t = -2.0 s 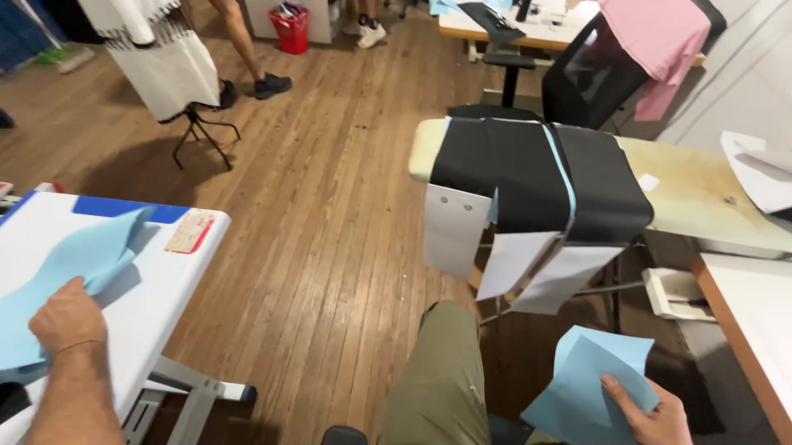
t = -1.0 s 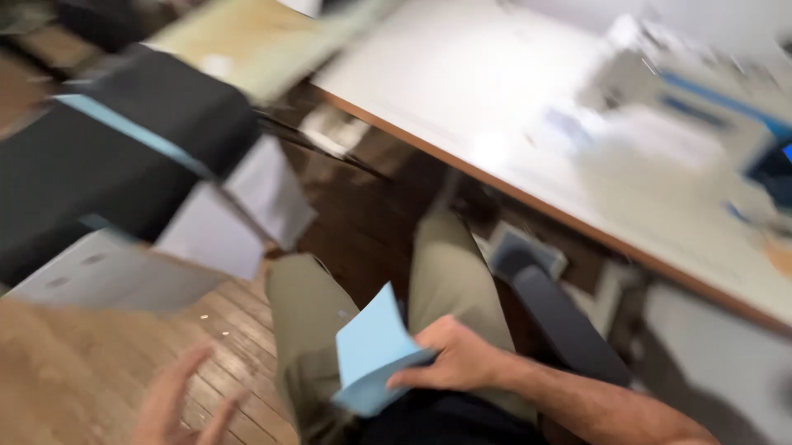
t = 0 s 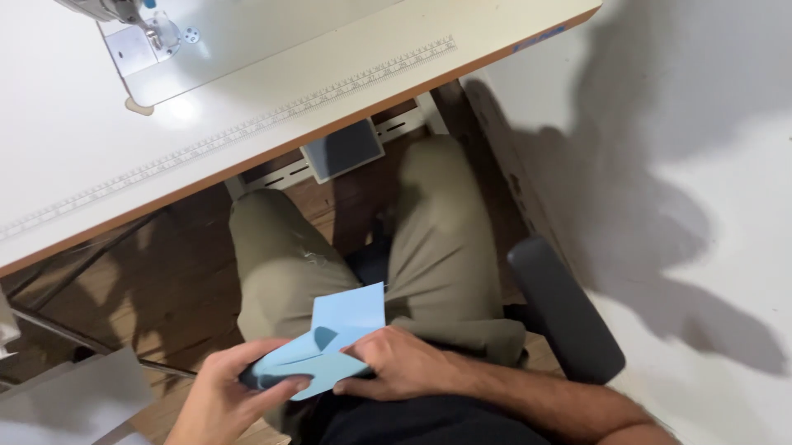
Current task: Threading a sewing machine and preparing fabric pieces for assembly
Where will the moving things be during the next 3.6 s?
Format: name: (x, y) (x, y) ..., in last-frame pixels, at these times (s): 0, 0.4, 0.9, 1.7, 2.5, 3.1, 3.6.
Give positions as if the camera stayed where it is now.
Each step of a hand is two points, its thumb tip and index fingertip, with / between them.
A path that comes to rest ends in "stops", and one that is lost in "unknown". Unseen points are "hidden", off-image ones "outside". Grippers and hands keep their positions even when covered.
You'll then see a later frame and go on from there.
light blue fabric strip: (312, 362) (351, 358) (415, 415) (448, 310) outside outside outside
light blue fabric piece: (353, 309) (390, 322) (472, 398) hidden outside outside outside
left hand: (306, 385)/(300, 355) (343, 375)/(340, 335) (246, 240)/(174, 189) (185, 228)/(127, 174) outside outside outside
right hand: (338, 390)/(351, 376) (361, 398)/(388, 390) outside/(427, 444) (452, 328)/(447, 297) outside outside outside

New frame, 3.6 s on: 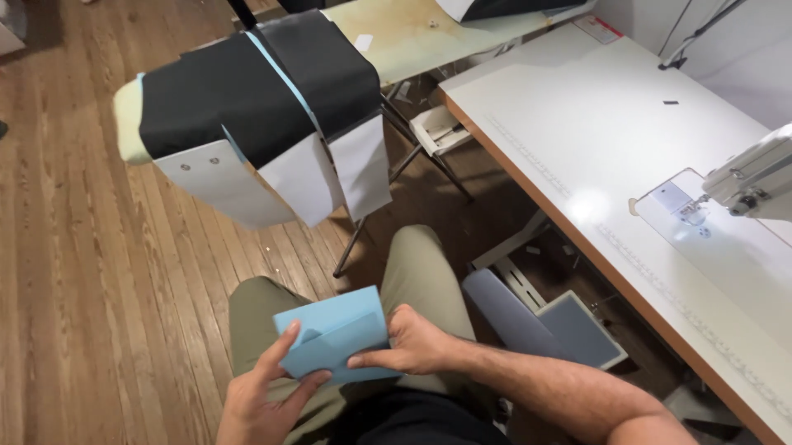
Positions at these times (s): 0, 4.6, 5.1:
light blue fabric strip: (337, 336) hidden (258, 347)

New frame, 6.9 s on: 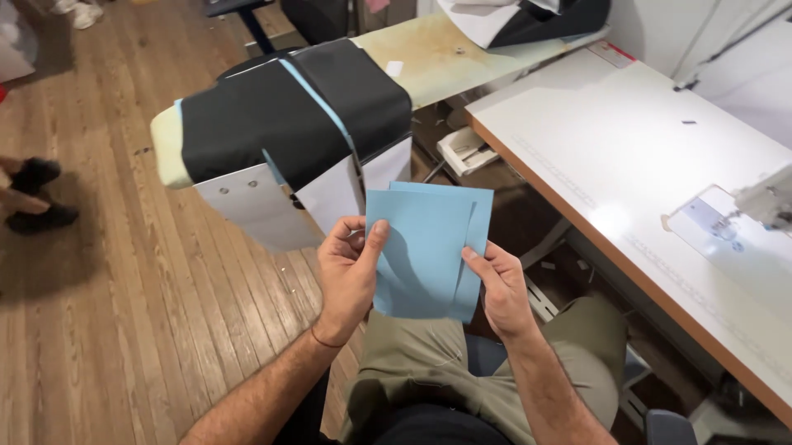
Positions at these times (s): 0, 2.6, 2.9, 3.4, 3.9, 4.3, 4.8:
light blue fabric strip: (421, 253) (629, 218) (672, 258) (684, 265) (695, 259) (696, 257) (686, 264)
light blue fabric piece: (470, 229) (395, 22) hidden hidden hidden hidden hidden
left hand: (383, 224)/(380, 230) (615, 192)/(625, 182) (673, 219)/(684, 218) (683, 228)/(701, 232) (673, 235)/(691, 241) (679, 235)/(686, 236) (664, 239)/(670, 240)
right hand: (464, 247)/(461, 261) (665, 226)/(661, 216) (727, 265)/(727, 257) (721, 274)/(725, 267) (739, 271)/(736, 266) (732, 280)/(727, 270) (730, 282)/(725, 273)

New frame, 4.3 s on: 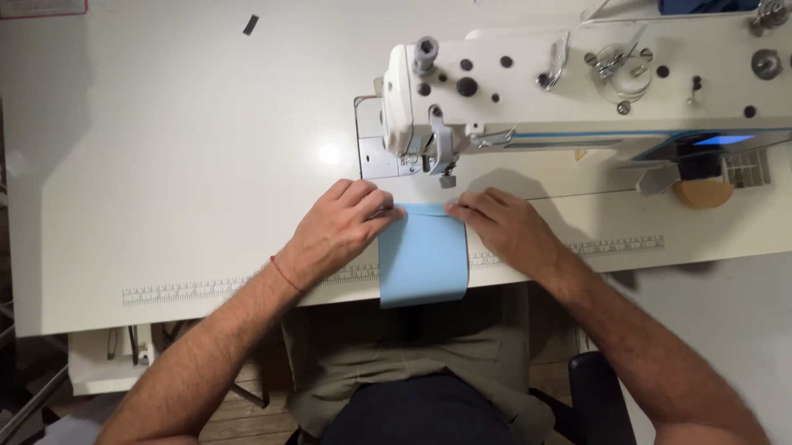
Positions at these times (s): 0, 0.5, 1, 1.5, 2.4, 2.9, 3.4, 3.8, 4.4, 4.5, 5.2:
light blue fabric strip: (423, 253) (421, 273) (415, 283) (394, 283) (286, 270) (286, 233) (268, 251) (122, 208) outside stops
left hand: (387, 219)/(394, 214) (382, 233)/(386, 225) (386, 240)/(405, 215) (399, 273)/(398, 210) (397, 240)/(402, 212) (399, 211)/(399, 184) (384, 232)/(387, 202) (248, 162)/(248, 133) (350, 210)/(352, 187) (374, 214)/(380, 193) outside
right hand: (464, 216)/(452, 212) (464, 216)/(453, 211) (464, 226)/(449, 217) (456, 272)/(439, 254) (421, 300)/(402, 275) (418, 277)/(400, 248) (413, 300)/(395, 271) (417, 281)/(409, 258) (659, 244)/(658, 228) (675, 230)/(678, 212) (671, 276)/(677, 259)

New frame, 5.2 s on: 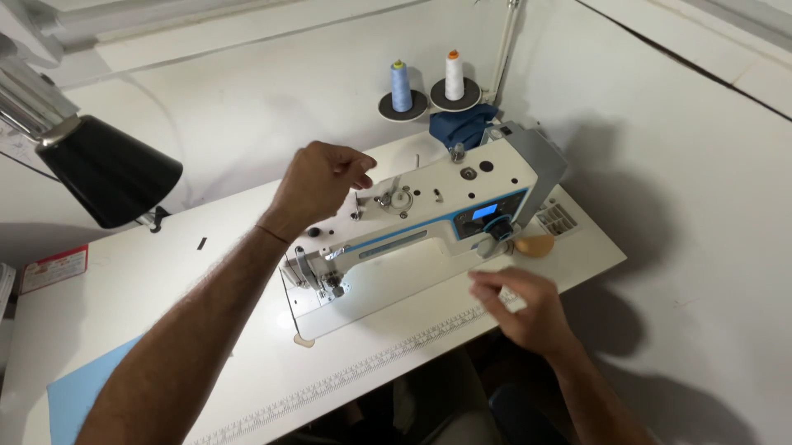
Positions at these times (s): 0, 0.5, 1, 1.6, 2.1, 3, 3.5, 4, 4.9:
sewing thread: (375, 167) (383, 157) (395, 145) (333, 299) (375, 267) (374, 315) (412, 305) (427, 417) hidden
left hand: (367, 165)/(374, 169) (368, 145)/(386, 161) (394, 142)/(400, 165) (385, 170)/(377, 161) (293, 265)/(287, 258) (431, 312)/(435, 308) (405, 341)/(408, 342) outside (307, 266)/(305, 246)
right hand: (471, 289)/(471, 279) (426, 255)/(416, 242) (366, 296)/(361, 284) (333, 306)/(337, 306) (383, 268)/(382, 267) (412, 194)/(423, 204) (448, 172)/(458, 174) (414, 317)/(412, 301) (431, 123)/(419, 128)

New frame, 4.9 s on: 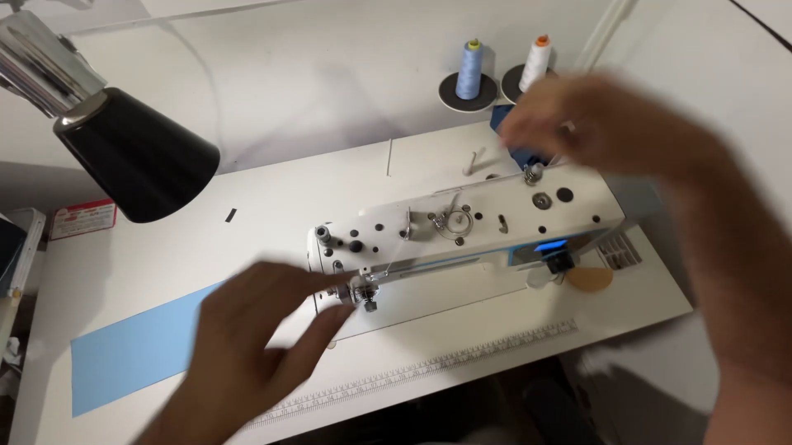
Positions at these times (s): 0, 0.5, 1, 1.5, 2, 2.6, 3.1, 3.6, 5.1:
sewing thread: hidden hidden hidden hidden hidden (450, 55) (397, 48) (401, 111) (433, 145)
left hand: (348, 308)/(349, 280) (415, 237)/(442, 270) outside (533, 80)/(566, 77) (440, 84)/(422, 86) (450, 51)/(438, 56) outside (388, 104)/(413, 134) (444, 154)/(419, 182)

